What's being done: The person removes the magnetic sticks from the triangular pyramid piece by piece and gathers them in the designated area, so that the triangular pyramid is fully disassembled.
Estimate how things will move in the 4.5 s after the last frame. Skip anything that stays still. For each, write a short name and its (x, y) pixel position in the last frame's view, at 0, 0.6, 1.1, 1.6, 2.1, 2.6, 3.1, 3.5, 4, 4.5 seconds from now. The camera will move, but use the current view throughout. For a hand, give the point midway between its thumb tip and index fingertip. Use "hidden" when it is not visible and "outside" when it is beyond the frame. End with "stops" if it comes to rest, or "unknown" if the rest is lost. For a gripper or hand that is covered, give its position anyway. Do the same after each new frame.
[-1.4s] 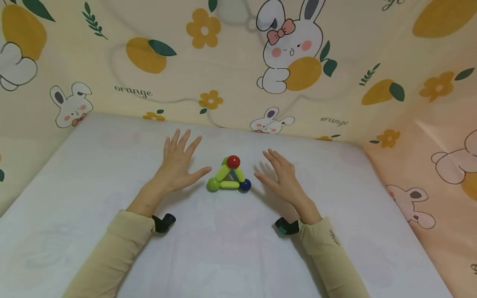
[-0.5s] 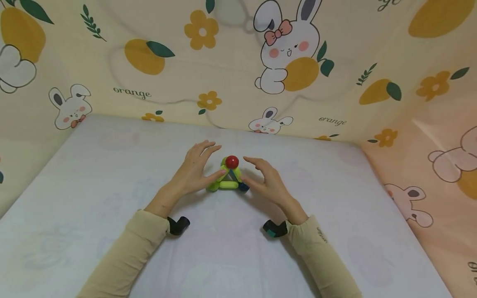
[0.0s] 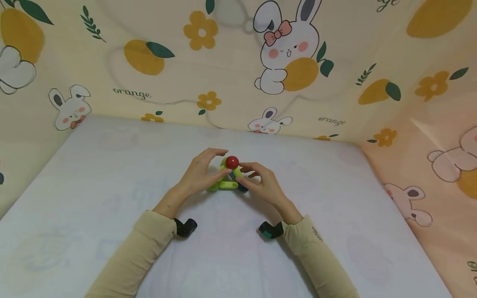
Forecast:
red magnetic ball: (232, 162) (231, 162) (229, 159) (219, 157) (209, 157) (203, 159) (201, 161) (199, 164) (200, 168) (202, 172)
left hand: (233, 162) (240, 161) (236, 160) (227, 157) (217, 157) (210, 159) (208, 161) (206, 164) (205, 168) (207, 172)
right hand: (242, 172) (240, 174) (241, 175) (248, 172) (257, 170) (262, 171) (267, 174) (268, 175) (272, 179) (274, 182)

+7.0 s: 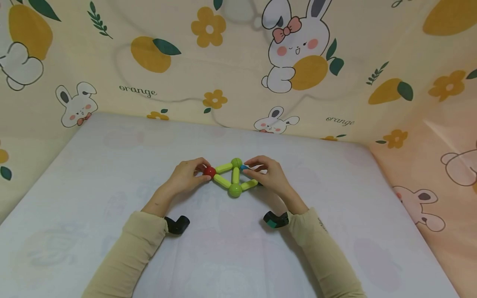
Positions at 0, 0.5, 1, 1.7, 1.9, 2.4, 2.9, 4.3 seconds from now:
right hand: (249, 168) (239, 167) (232, 165) (227, 168) (227, 168) (229, 165) (230, 163) (227, 182)

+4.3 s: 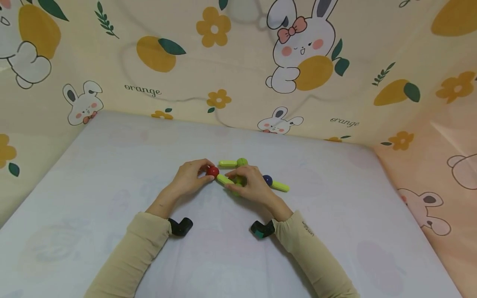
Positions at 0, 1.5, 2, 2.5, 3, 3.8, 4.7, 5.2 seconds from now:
magnetic stick-and-ball frame: (247, 175) (251, 182) (250, 182) (251, 181) (253, 181) stops
red magnetic ball: (212, 171) (213, 172) (213, 172) (212, 172) (212, 167) (205, 145) stops
lime green magnetic stick: (224, 180) (230, 189) (230, 189) (233, 187) (238, 186) stops
left hand: (218, 172) (217, 172) (218, 172) (217, 172) (216, 168) (210, 144) (208, 145) (206, 149)
right hand: (230, 182) (234, 169) (232, 169) (234, 166) (238, 165) (241, 166) (242, 166) (249, 165)

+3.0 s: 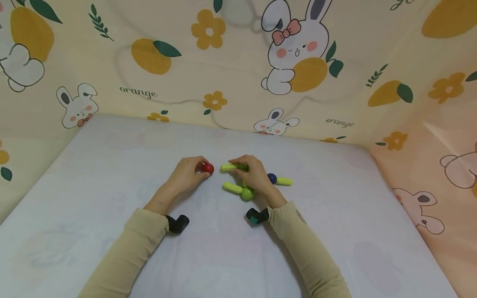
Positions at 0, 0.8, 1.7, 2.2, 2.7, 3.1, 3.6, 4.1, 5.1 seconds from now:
red magnetic ball: (208, 169) (202, 147) stops
left hand: (213, 169) (206, 146) (204, 147) (202, 151) (206, 162) (216, 174) (226, 181) (232, 183) (234, 189)
right hand: (235, 167) (238, 167) (239, 167) (245, 166) (252, 169) (254, 178) (256, 187) (253, 193) (250, 190)

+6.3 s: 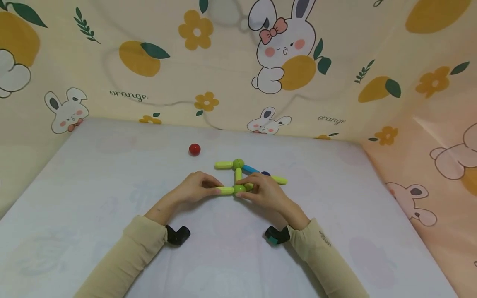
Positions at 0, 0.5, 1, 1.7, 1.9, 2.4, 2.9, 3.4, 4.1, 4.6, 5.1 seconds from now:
lime green magnetic stick: (224, 191) (223, 191) (207, 186) (190, 168) stops
left hand: (226, 189) (225, 188) (210, 184) (193, 167) (191, 165) (192, 165) (194, 164) (211, 160) (223, 163) (227, 169) (227, 172)
right hand: (241, 190) (240, 190) (246, 188) (245, 190) (245, 192) (245, 192) (247, 185) (245, 167) (242, 163) stops

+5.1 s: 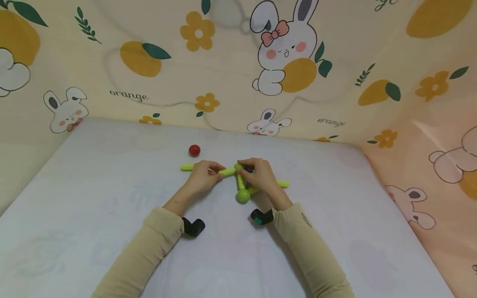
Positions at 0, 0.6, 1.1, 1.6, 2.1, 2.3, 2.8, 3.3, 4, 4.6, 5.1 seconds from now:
magnetic stick-and-ball frame: (248, 182) (247, 182) (246, 181) (247, 182) (247, 182) (247, 183) (249, 182) (249, 182) (243, 188) stops
lime green magnetic stick: (227, 172) (213, 174) (192, 174) (189, 176) stops
left hand: (227, 173) (213, 174) (192, 174) (188, 175) (188, 175) (187, 173) (201, 170) (216, 173) (227, 173) (233, 176) (231, 179)
right hand: (242, 166) (242, 165) (242, 165) (242, 165) (242, 165) (242, 167) (251, 171) (255, 174) (245, 179) stops

